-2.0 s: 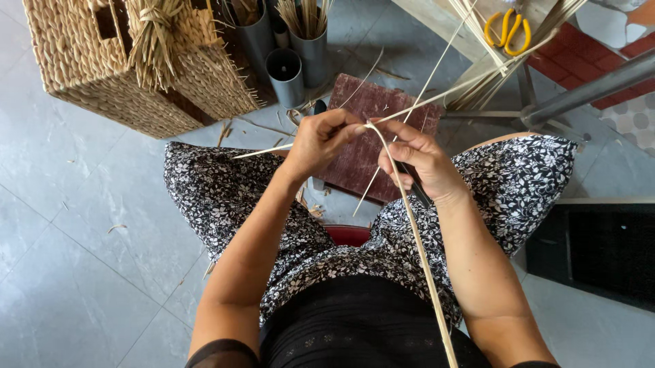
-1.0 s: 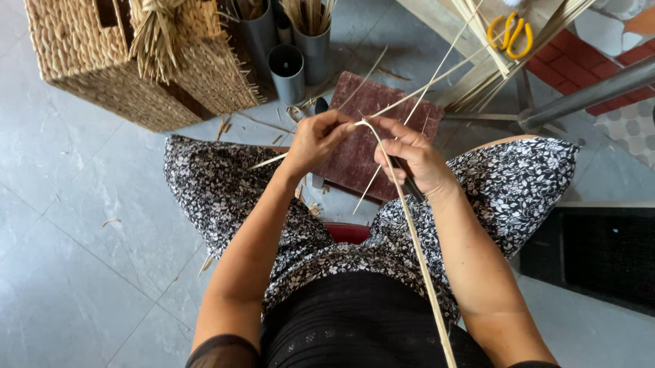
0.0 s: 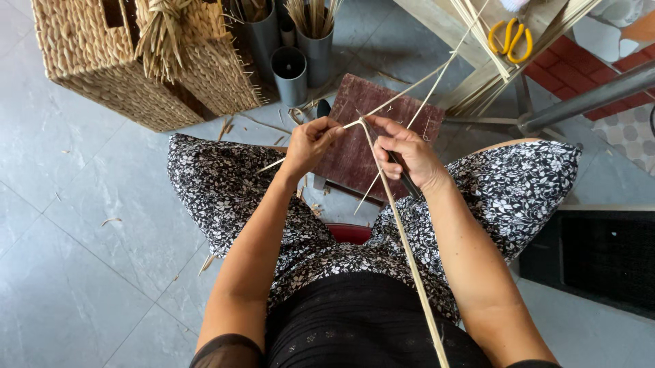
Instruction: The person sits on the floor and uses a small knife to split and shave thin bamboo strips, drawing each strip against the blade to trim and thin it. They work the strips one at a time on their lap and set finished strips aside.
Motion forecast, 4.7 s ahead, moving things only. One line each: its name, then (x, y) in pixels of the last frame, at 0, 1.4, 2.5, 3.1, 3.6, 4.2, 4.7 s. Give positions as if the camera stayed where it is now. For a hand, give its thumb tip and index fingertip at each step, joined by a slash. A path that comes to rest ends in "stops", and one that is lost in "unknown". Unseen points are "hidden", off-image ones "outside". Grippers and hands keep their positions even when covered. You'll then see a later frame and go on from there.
small black-handled knife: (396, 160) (383, 155) hidden (349, 109) (357, 120) (351, 124) (361, 125)
thin pale bamboo strip: (387, 103) (379, 92) (370, 82) (311, 43) (211, 93) (286, 248) (279, 253)
curved pale bamboo strip: (403, 235) (394, 232) (385, 234) (280, 234) (286, 238) (289, 253) (281, 253)
left hand: (343, 129)/(343, 132) (339, 124)/(338, 129) (313, 124)/(314, 121) (301, 96)/(332, 115) (322, 135)/(332, 135) (313, 162)/(321, 161) (311, 171)/(322, 167)
right hand: (382, 139)/(367, 118) (364, 133)/(350, 118) (341, 134)/(329, 112) (354, 113)/(336, 92) (350, 125)/(346, 89) (351, 130)/(353, 89) (356, 131)/(354, 98)

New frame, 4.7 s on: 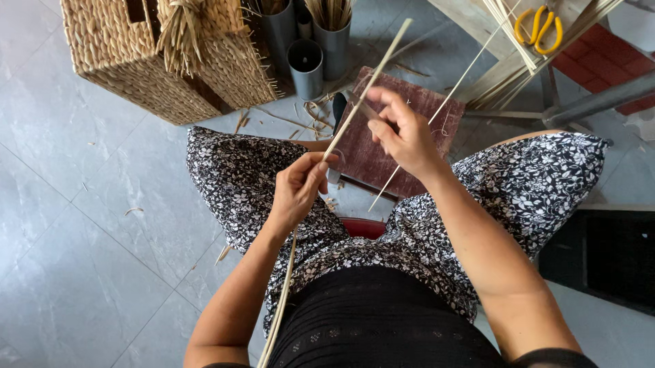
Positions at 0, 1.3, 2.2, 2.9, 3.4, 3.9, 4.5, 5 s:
small black-handled knife: (377, 119) (395, 171) (453, 139) (442, 151) (558, 134) outside (616, 94) (609, 90)
thin pale bamboo strip: (293, 245) (330, 225) (329, 228) (356, 220) (424, 142) (467, 91) (463, 80) (365, 58)
curved pale bamboo strip: (295, 245) (306, 246) (309, 250) (307, 217) (319, 198) (382, 186) (376, 180) (376, 180)
left hand: (325, 165)/(337, 161) (370, 162)/(373, 158) (352, 178)/(358, 180) (337, 149)/(342, 151) (342, 111)/(344, 108) (383, 100)/(376, 89) (429, 117)/(441, 101) (349, 89)/(361, 91)
right hand: (372, 125)/(370, 91) (389, 166)/(379, 134) (454, 122)/(443, 107) (425, 122)/(424, 130) unknown

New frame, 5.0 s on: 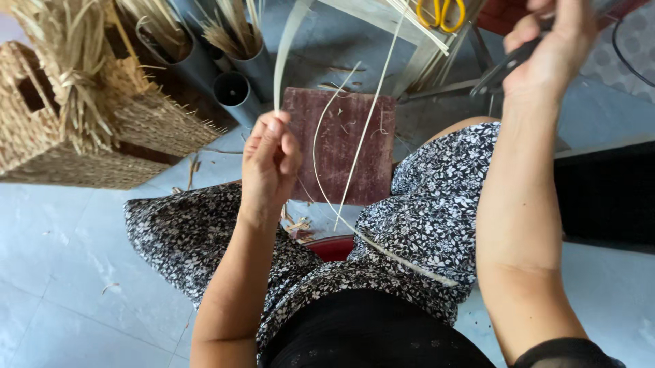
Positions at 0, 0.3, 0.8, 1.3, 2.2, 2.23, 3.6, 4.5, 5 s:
small black-handled knife: (527, 49) (444, 57) (377, 127) (399, 88) (341, 149) (340, 147) (472, 58) (361, 155) (378, 128)
thin pale bamboo strip: (278, 87) (247, 96) (312, 148) (329, 100) (323, 137) (325, 133) (339, 139) (239, 154) (298, 147)
left hand: (274, 121)/(286, 120) (247, 106)/(256, 101) (288, 178)/(297, 176) (266, 199)/(274, 198) (309, 175)/(321, 174) (308, 178)/(320, 178) (244, 236)/(254, 238) (269, 144)/(270, 136) (276, 148)/(272, 129)
right hand: outside/(556, 3) (442, 21)/(432, 13) (355, 114)/(327, 92) (385, 65)/(376, 38) (332, 152)/(314, 138) (334, 147)/(316, 134) (474, 21)/(474, 11) (346, 148)/(319, 128) (367, 111)/(348, 102)

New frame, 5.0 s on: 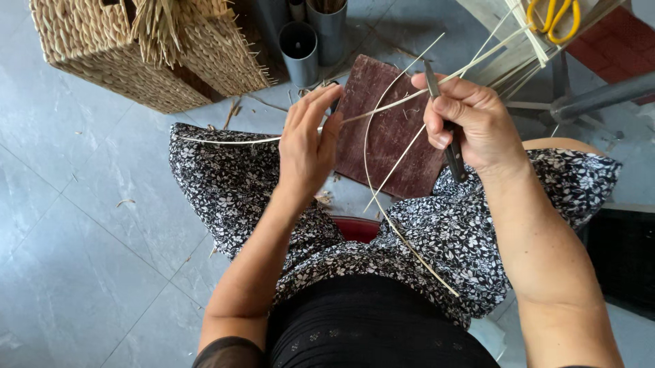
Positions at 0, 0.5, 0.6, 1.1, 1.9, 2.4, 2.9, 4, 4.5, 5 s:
small black-handled knife: (445, 121) (407, 134) (417, 131) (454, 112) (418, 148) (465, 107) (401, 122) (395, 156) stops
yellow-handled scissors: (554, 14) (554, 14) (554, 14) (554, 14) (554, 14) (554, 14) (554, 14) (554, 7) (544, 43) (530, 94)
thin pale bamboo strip: (358, 117) (363, 122) (361, 128) (342, 143) (352, 134) (345, 139) (215, 160) (271, 126) (276, 117) (276, 106)
left hand: (337, 111)/(339, 90) (351, 135)/(355, 134) (352, 140)/(356, 142) (322, 163)/(328, 165) (341, 150)/(348, 149) (313, 167)/(320, 169) (166, 120)/(168, 110) (252, 130)/(252, 130) (254, 121)/(256, 122) (239, 118)/(241, 116)
right hand: (441, 100)/(423, 85) (385, 124)/(372, 105) (389, 117)/(375, 100) (425, 89)/(417, 64) (379, 132)/(359, 118) (439, 82)/(424, 65) (393, 128)/(387, 119) (552, 29)/(564, 7) unknown

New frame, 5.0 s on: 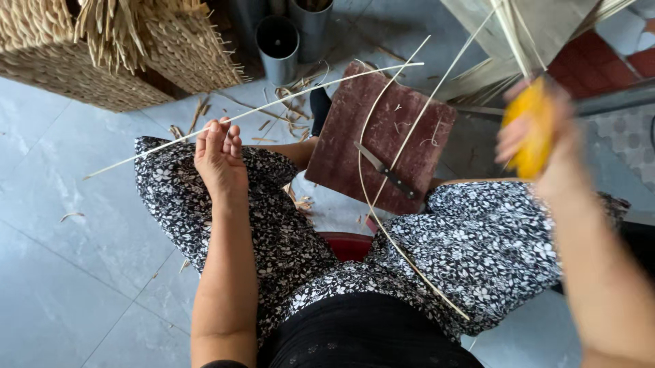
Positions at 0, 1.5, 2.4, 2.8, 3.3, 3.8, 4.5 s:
small black-handled knife: (386, 171) (386, 171) (385, 137) (385, 121) (398, 102) (414, 110) (459, 135)
yellow-handled scissors: (530, 125) (522, 46) (528, 43) stops
thin pale bamboo strip: (254, 110) (261, 145) (285, 124) (325, 95) (285, 105) (47, 166) (341, 126)
left hand: (211, 124)/(213, 122) (251, 136)/(250, 129) (298, 130)/(298, 125) (325, 105)/(330, 101) (80, 127)/(78, 117) outside (355, 89)/(353, 80)
right hand: (546, 104)/(520, 103) (515, 30)/(531, 9) (417, 116)/(420, 111) (375, 137)/(373, 130) (376, 115)/(376, 111) (420, 42)/(407, 54) (439, 129)/(430, 69)

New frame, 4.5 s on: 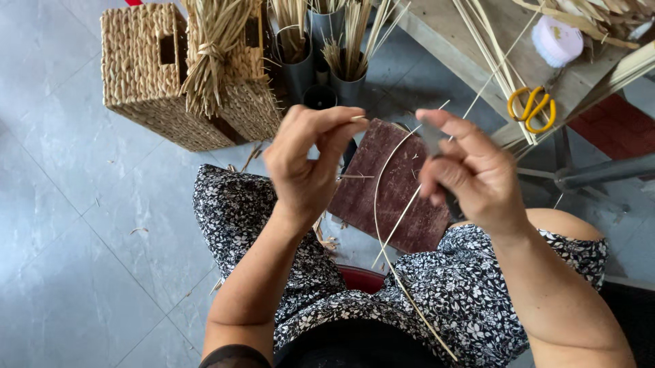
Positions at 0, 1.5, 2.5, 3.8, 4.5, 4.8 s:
small black-handled knife: (440, 164) (403, 195) (428, 183) (397, 193) (524, 135) (443, 186)
thin pale bamboo strip: (346, 153) (390, 154) (358, 156) (370, 164) (341, 182) (347, 173)
left hand: (358, 127)/(355, 119) (358, 181)/(361, 180) (335, 188)/(340, 187) (344, 192)/(350, 193) (321, 198)/(326, 202) (327, 192)/(334, 197)
right hand: (433, 164)/(425, 117) (389, 183)/(366, 162) (424, 182)/(422, 112) (389, 177)/(372, 158) (515, 98)/(508, 81) (432, 161)/(414, 126)

